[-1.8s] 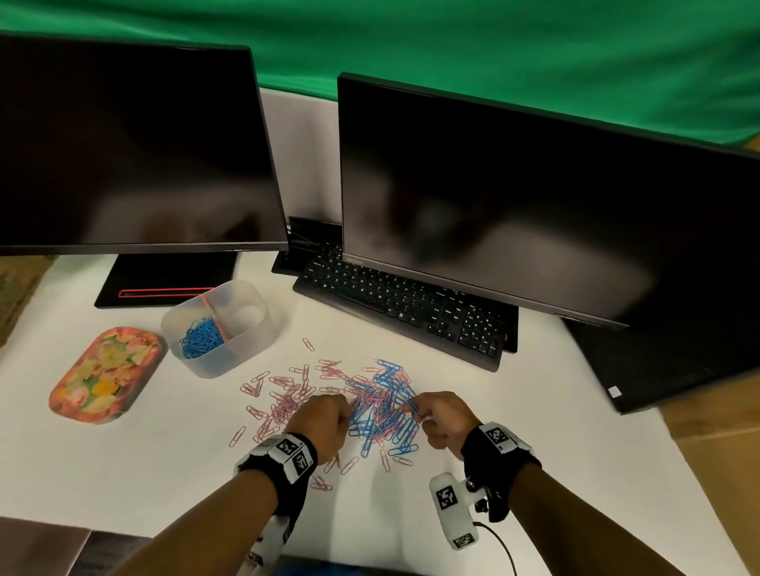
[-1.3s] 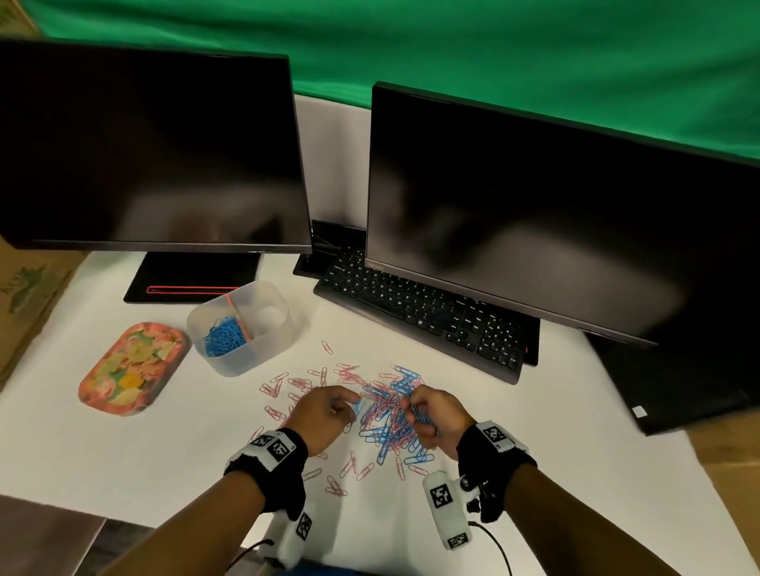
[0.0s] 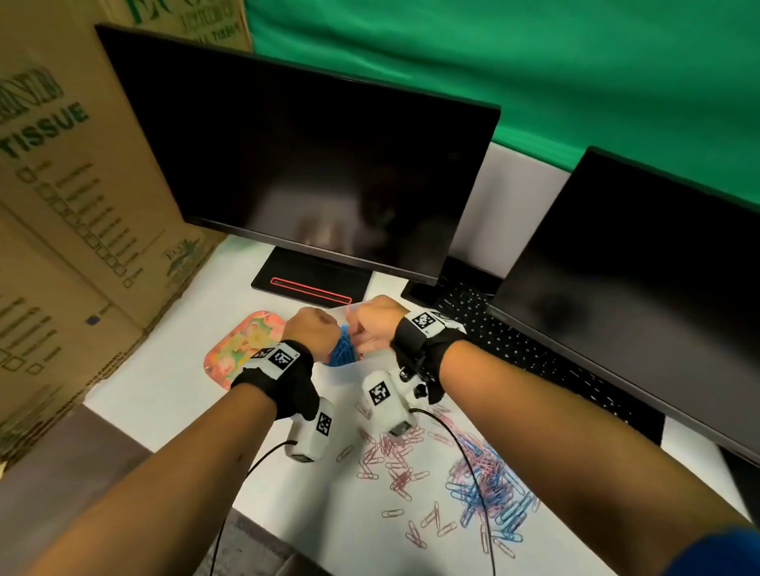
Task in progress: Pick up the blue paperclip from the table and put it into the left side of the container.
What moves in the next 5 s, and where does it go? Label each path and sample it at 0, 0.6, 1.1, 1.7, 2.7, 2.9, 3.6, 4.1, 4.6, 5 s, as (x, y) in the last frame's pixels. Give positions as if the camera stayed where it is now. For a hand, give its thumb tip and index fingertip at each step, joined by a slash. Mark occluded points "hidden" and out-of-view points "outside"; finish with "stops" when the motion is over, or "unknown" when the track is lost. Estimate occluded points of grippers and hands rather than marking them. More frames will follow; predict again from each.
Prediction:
bunch of blue paperclips: hidden hidden hidden (439, 450) (444, 460) (444, 462) (417, 448) (343, 366) hidden hidden
left hand: (329, 331)/(340, 332) (474, 495)/(464, 479) (457, 483)/(451, 480) (428, 456)/(447, 445) (442, 469)/(447, 477) (436, 460)/(447, 460) (423, 414)/(436, 434) (341, 336)/(363, 348) (353, 314)/(343, 314) (447, 416)/(455, 418)
right hand: (352, 322)/(345, 325) (505, 486)/(490, 478) (521, 513)/(508, 499) (481, 535)/(472, 518) (485, 491)/(470, 475) (478, 496)/(464, 483) (453, 440)/(445, 445) (521, 442)/(507, 439) (526, 450)/(518, 430) (504, 445)/(502, 436)

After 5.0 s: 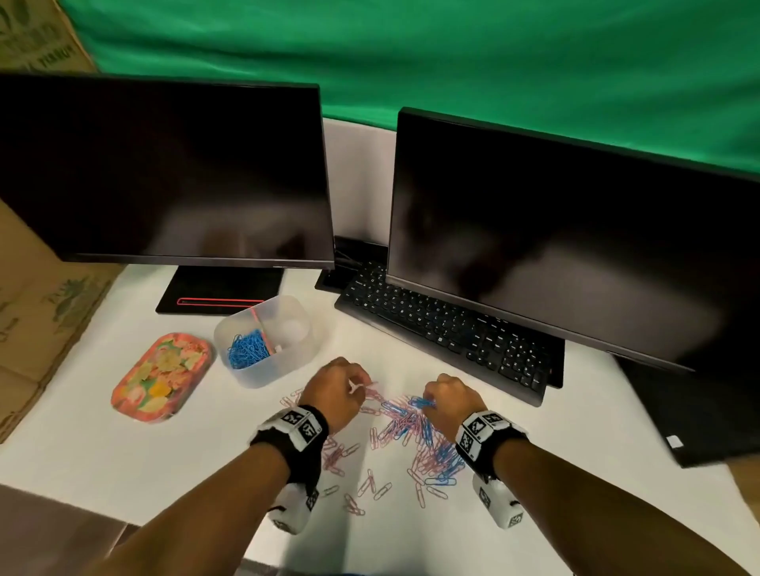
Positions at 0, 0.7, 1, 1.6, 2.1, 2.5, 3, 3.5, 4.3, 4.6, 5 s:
bunch of blue paperclips: hidden (424, 384) (420, 389) hidden hidden hidden hidden (435, 440) hidden hidden hidden
left hand: (362, 387)/(369, 387) (424, 367)/(433, 377) (426, 372)/(437, 374) (399, 389)/(402, 402) (445, 466)/(449, 461) (422, 448)/(421, 447) (439, 459)/(440, 459) (427, 441)/(439, 435) (431, 473)/(430, 474) (436, 469)/(432, 461) (436, 455)/(432, 456)
right hand: (425, 400)/(425, 393) (426, 385)/(424, 389) (427, 381)/(423, 382) (470, 444)/(460, 434) (479, 460)/(466, 452) (488, 465)/(469, 442) (496, 467)/(481, 462) (492, 450)/(475, 446) (484, 455)/(469, 442) (485, 453)/(471, 439) (482, 444)/(471, 435)

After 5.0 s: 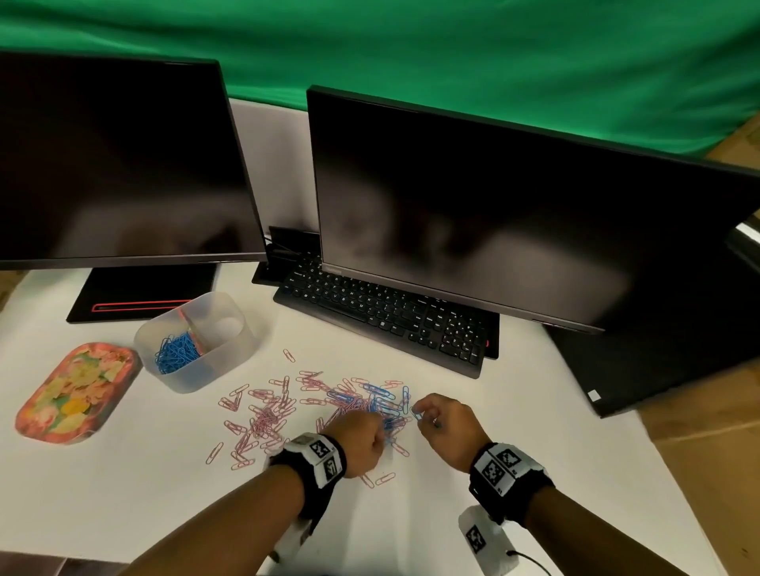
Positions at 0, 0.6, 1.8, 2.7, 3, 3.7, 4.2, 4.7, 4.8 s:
bunch of blue paperclips: (419, 416) (250, 354) hidden hidden hidden hidden hidden hidden hidden
left hand: (380, 437)/(377, 438) (204, 352)/(214, 340) (319, 387)/(330, 385) (304, 391)/(316, 394) (291, 390)/(302, 383) (319, 388)/(319, 389) (312, 393)/(319, 386) (310, 385)/(310, 388) (306, 388)/(308, 390)
right hand: (424, 419)/(413, 412) (235, 353)/(227, 345) (386, 380)/(371, 379) (391, 392)/(378, 388) (389, 402)/(386, 396) (396, 411)/(389, 398) (385, 411)/(368, 400) (383, 406)/(377, 398) (383, 406)/(377, 399)

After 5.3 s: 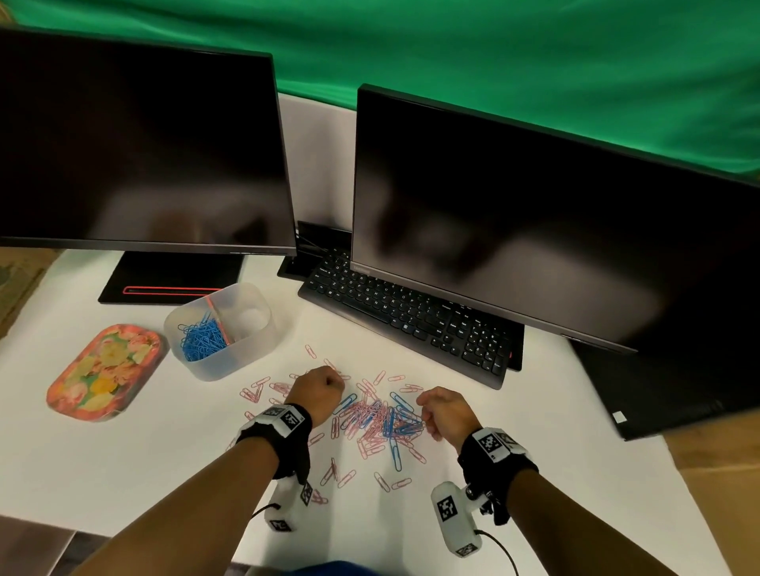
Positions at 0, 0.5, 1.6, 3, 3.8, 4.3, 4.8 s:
bunch of blue paperclips: hidden hidden hidden (353, 402) (321, 382) (188, 338) hidden
bunch of blue paperclips: hidden hidden hidden (414, 405) (365, 372) hidden hidden
left hand: (334, 384)/(342, 388) (337, 395)/(339, 398) (352, 396)/(345, 402) (341, 402)/(344, 405) (323, 385)/(335, 379) (179, 305)/(205, 318) (180, 296)/(191, 305)
right hand: (431, 406)/(417, 407) (410, 400)/(406, 393) (406, 396)/(409, 401) (393, 421)/(395, 418) (367, 393)/(367, 392) (222, 331)/(217, 335) (238, 308)/(230, 307)

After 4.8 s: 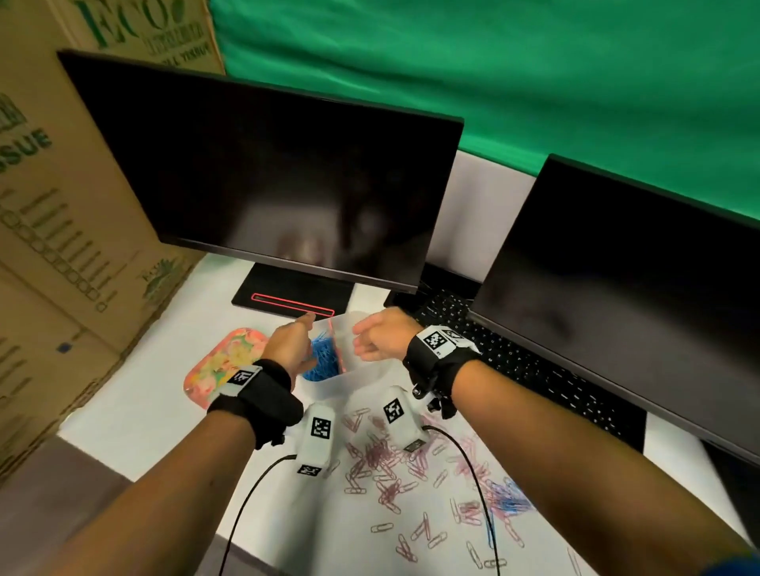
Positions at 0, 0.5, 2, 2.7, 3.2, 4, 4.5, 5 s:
bunch of blue paperclips: hidden hidden hidden hidden (412, 417) hidden hidden (473, 483)
bunch of blue paperclips: hidden hidden hidden hidden (514, 481) (534, 500) (547, 513) (562, 517)
left hand: (313, 318)/(316, 326) (422, 441)/(430, 446) (394, 439)/(399, 435) (399, 446)/(411, 442) (411, 439)/(422, 442) (492, 523)/(499, 514) (478, 507)/(483, 515) (474, 474)/(485, 484)
right hand: (362, 340)/(353, 336) (528, 473)/(511, 466) (554, 503)/(541, 491) (523, 494)/(513, 476) (519, 493)/(518, 490) (520, 525)/(514, 515) (527, 512)/(526, 520) (559, 513)/(550, 505)

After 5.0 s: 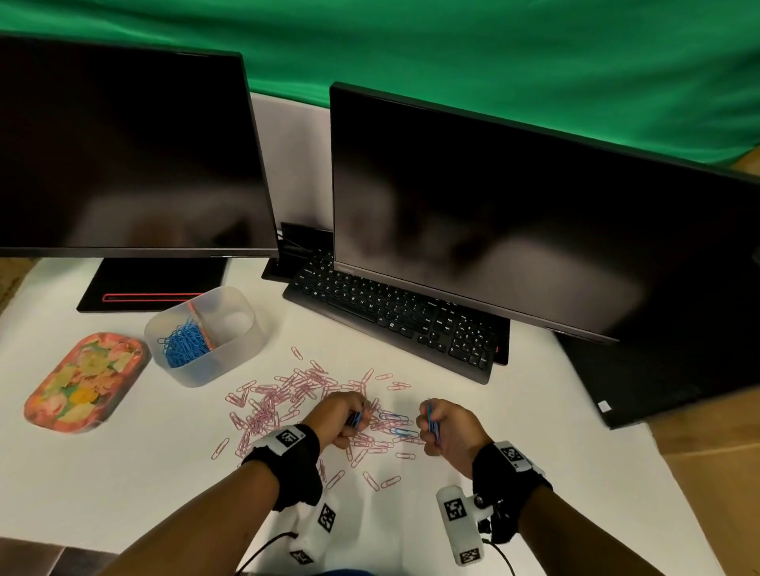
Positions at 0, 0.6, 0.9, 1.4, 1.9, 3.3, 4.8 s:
bunch of blue paperclips: (355, 418) (362, 401) (361, 398) (360, 394) (358, 390) (162, 364) hidden
bunch of blue paperclips: (432, 423) hidden hidden hidden (411, 419) (217, 338) (220, 338)
left hand: (356, 410)/(364, 416) (374, 408)/(377, 410) (403, 411)/(405, 404) (385, 409)/(389, 410) (365, 401)/(380, 402) (168, 347)/(183, 330) (211, 349)/(198, 371)
right hand: (429, 420)/(423, 416) (403, 428)/(403, 422) (414, 431)/(411, 431) (416, 435)/(415, 428) (421, 436)/(406, 429) (209, 333)/(195, 330) (201, 333)/(190, 339)

